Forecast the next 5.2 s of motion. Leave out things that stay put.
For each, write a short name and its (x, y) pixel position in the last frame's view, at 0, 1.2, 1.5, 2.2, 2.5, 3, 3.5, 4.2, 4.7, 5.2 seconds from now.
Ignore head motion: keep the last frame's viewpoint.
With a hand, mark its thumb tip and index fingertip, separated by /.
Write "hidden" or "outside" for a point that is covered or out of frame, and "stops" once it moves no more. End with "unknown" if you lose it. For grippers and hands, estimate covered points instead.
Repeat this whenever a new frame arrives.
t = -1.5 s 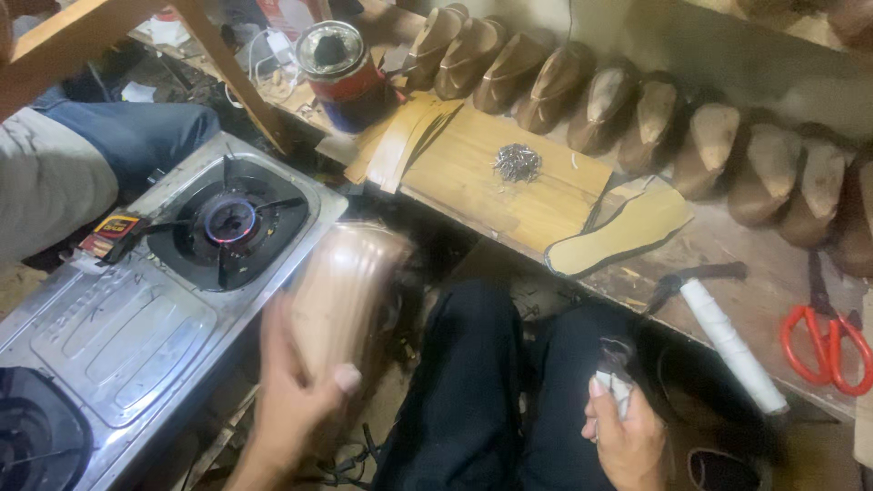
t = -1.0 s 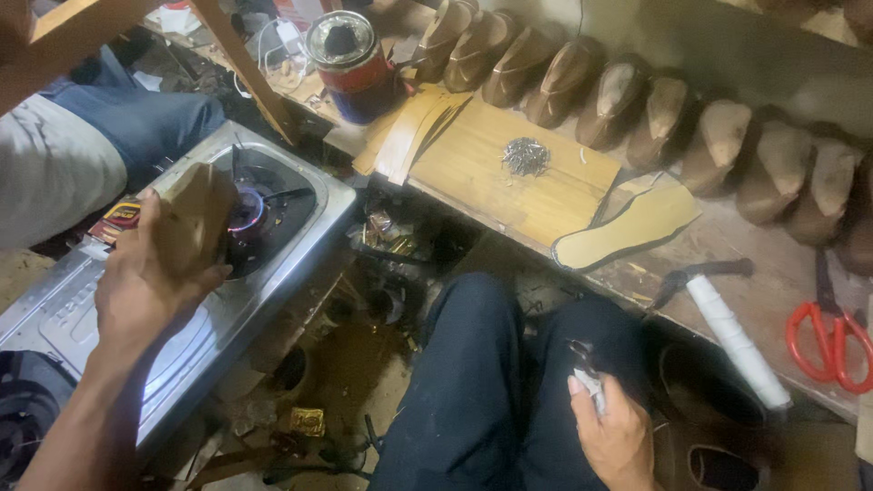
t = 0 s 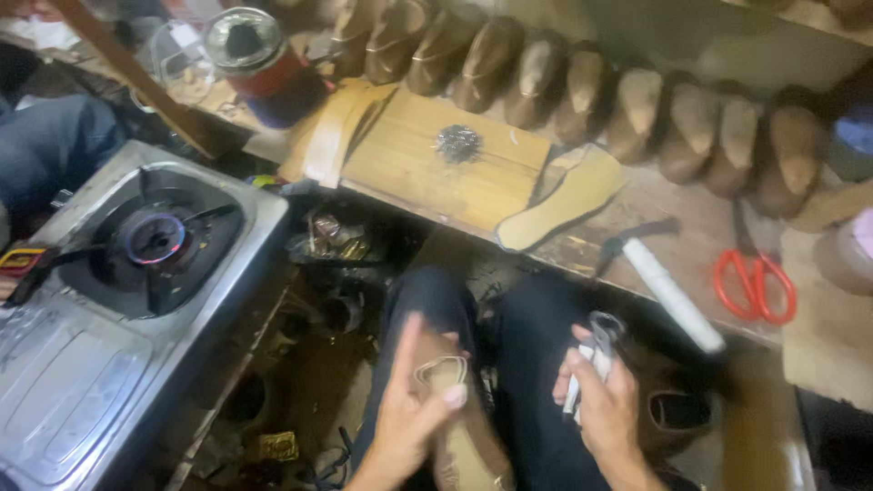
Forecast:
brown shoe on a last: (457, 416) (526, 448) (532, 455) (537, 463) (532, 467) (529, 475) (532, 473) (521, 454) (510, 448) (477, 347)
metal pincers with white-wrapped handles: (591, 361) (558, 435) (582, 427) (566, 431) (556, 439) (549, 450) (546, 439) outside (530, 447) (503, 392)
left hand: (454, 389)/(412, 312) (526, 385)/(528, 346) (538, 395)/(533, 348) (540, 388)/(538, 363) (532, 388)/(529, 364) (534, 390)/(537, 376) (522, 382)/(536, 371) (500, 346)/(522, 362) (484, 344)/(507, 359) (452, 364)/(452, 325)
right hand: (576, 357)/(575, 333) (553, 455)/(557, 387) (583, 453)/(563, 397) (572, 461)/(566, 395) (553, 451)/(556, 392) (545, 468)/(553, 410) (539, 446)/(555, 442) (552, 467)/(562, 446) (537, 459)/(544, 451) (492, 408)/(488, 409)

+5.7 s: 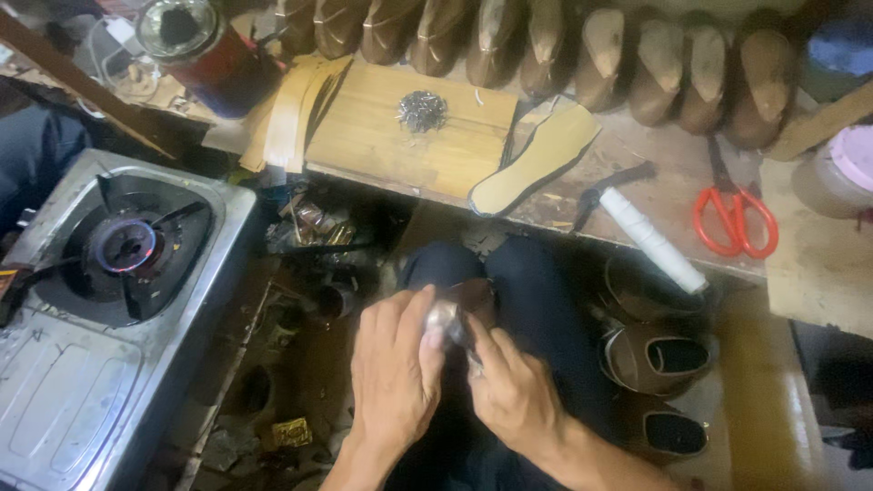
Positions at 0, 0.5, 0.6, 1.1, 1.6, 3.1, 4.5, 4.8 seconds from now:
brown shoe on a last: (453, 314) (460, 322) (459, 321) (459, 324) (457, 330) (500, 302) stops
metal pincers with white-wrapped handles: (471, 355) (474, 371) (471, 367) (466, 386) (468, 407) (520, 416) stops
hammer with white handle: (641, 230) (641, 230) (641, 230) (641, 230) (641, 230) (641, 230) (482, 355) (482, 350)
left hand: (435, 330)/(427, 290) (442, 340)/(437, 302) (440, 334)/(434, 299) (441, 347)/(441, 315) (441, 367)/(446, 323) (452, 350)/(445, 298) (450, 344)/(426, 285) (453, 344)/(423, 288)
right hand: (481, 363)/(472, 312) (487, 396)/(474, 330) (480, 384)/(472, 324) (480, 404)/(471, 345) (473, 428)/(466, 359) (589, 350)/(586, 312) (470, 368)/(471, 319) (471, 366)/(466, 328)

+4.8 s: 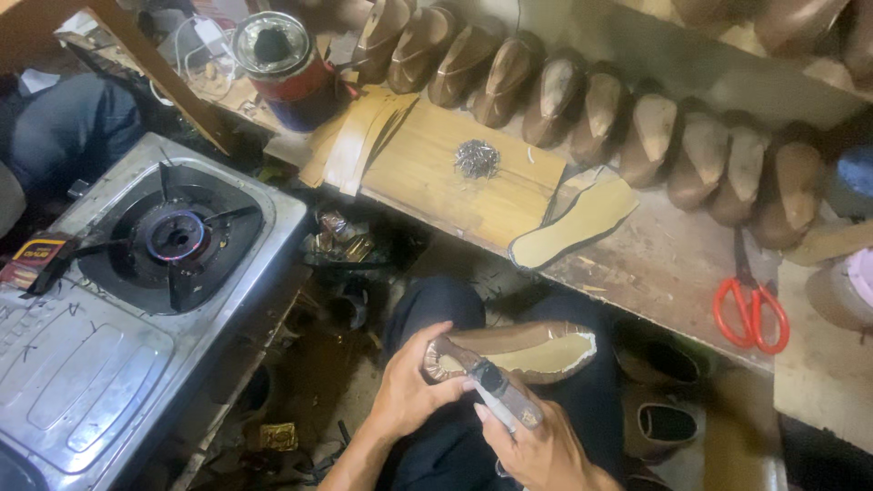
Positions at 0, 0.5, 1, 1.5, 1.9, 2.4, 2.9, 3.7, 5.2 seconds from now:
hammer with white handle: (502, 401) (637, 446) (556, 451) (555, 460) (595, 444) (510, 389) (542, 406) (562, 406) (728, 476)
left hand: (468, 387)/(445, 325) (470, 373)/(456, 318) (468, 374)/(458, 317) (469, 374)/(454, 318) (472, 378)/(454, 322) (471, 378)/(451, 321) (466, 382)/(447, 325) (468, 378)/(470, 335) (490, 382)/(502, 325)
right hand: (486, 413)/(486, 375) (570, 444)/(573, 390) (522, 435)/(525, 383) (513, 441)/(515, 416) (517, 423)/(514, 399) (499, 420)/(500, 375) (509, 418)/(508, 380) (540, 421)/(544, 383) (663, 451)/(659, 439)

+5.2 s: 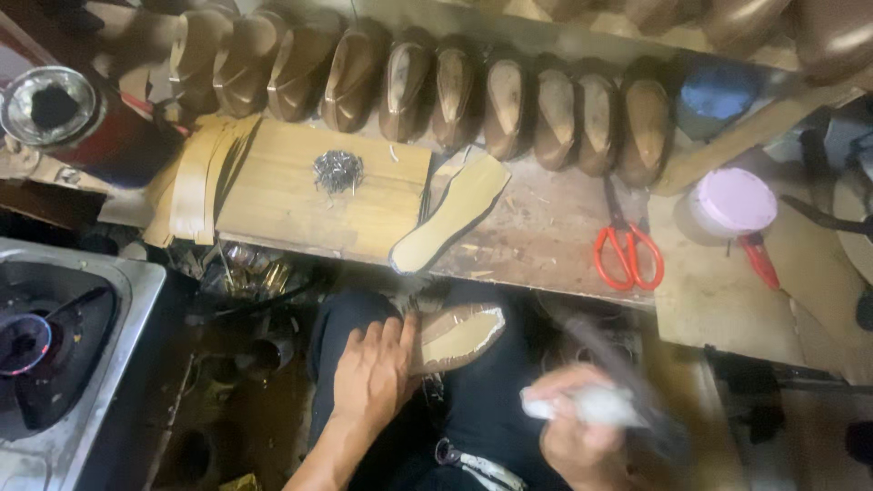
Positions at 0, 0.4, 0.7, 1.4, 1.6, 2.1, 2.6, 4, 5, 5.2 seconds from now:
brown shoe on a last: (430, 344) (438, 405) (455, 397) (440, 354) (443, 351) (446, 340) (426, 343) stops
hammer with white handle: (604, 405) (599, 386) (590, 414) (563, 350) (628, 421) (552, 421) (558, 408) (564, 249) (570, 254) (570, 254)
tan cardboard strip: hidden hidden hidden hidden hidden hidden hidden (189, 166) outside (188, 377)
left hand: (413, 370)/(411, 313) (426, 412)/(412, 347) (441, 433)/(448, 362) (415, 383)/(430, 326) (417, 380)/(431, 323) (452, 414)/(469, 348) (471, 366)/(505, 335) (208, 197)/(193, 205) outside (134, 447)/(141, 424)
right hand: (560, 395)/(559, 383) (579, 396)/(583, 376) (569, 427)/(579, 407) (544, 363)/(551, 340) (569, 389)/(562, 386) (529, 429)/(540, 404) (536, 420)/(546, 394) (555, 268)/(569, 236) (471, 388)/(459, 362) (453, 400)/(441, 365)

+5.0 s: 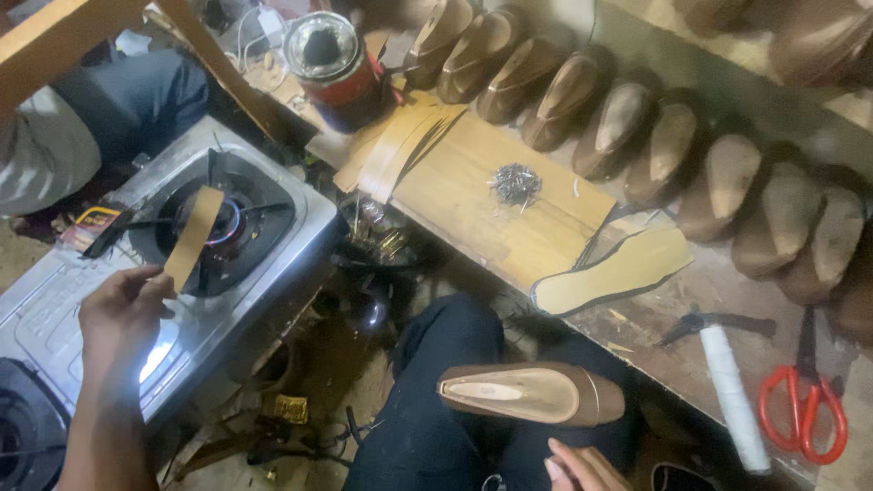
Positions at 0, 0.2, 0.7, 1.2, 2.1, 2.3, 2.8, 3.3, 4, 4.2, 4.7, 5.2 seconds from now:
brown shoe on a last: (532, 394) (532, 394) (535, 398) (517, 412) (521, 412) (522, 414) (530, 397) (527, 393) (522, 394) (524, 391) (529, 395) (580, 448)
hammer with white handle: (728, 382) (728, 382) (728, 382) (728, 382) (728, 382) (728, 382) (731, 387) outside outside (548, 467) (739, 392) (749, 430)
tan cardboard strip: (192, 241) (315, 319) (589, 427) (583, 419) (525, 422) (526, 424) (537, 409) (534, 405) (520, 398) (524, 396) (529, 402) hidden
left hand: (167, 271)/(165, 263) (259, 359)/(270, 341) (467, 447)/(488, 410) (466, 386)/(472, 363) (472, 393)/(475, 355) (476, 403)/(476, 357) (481, 388)/(477, 358) (478, 382)/(475, 355) (470, 378)/(468, 354) (475, 375)/(473, 351) (477, 371)/(483, 355) (506, 399)/(517, 376)
right hand: (545, 460)/(544, 427) (526, 465)/(529, 424) (643, 458)/(651, 431) (629, 443)/(638, 417) (563, 432)/(567, 418) (560, 436)/(565, 420) (721, 418)/(754, 391) (557, 482)/(584, 432) outside (536, 488)/(553, 455) (719, 413)/(756, 384) (635, 392)/(652, 367)

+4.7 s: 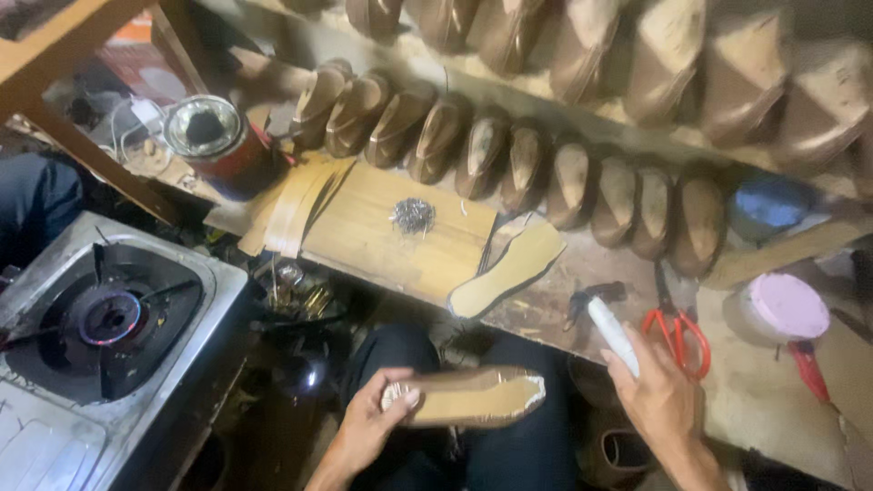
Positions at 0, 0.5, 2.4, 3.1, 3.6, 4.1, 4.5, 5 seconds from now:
brown shoe on a last: (464, 397) (517, 430) hidden hidden hidden hidden hidden hidden
hammer with white handle: (615, 337) (623, 357) stops
bare wooden shoe last: hidden hidden hidden hidden outside (493, 416) (463, 409) (467, 412)
left hand: (412, 390)/(416, 374) (444, 408)/(451, 384) unknown
right hand: (610, 360)/(627, 327) (546, 365)/(553, 339) unknown

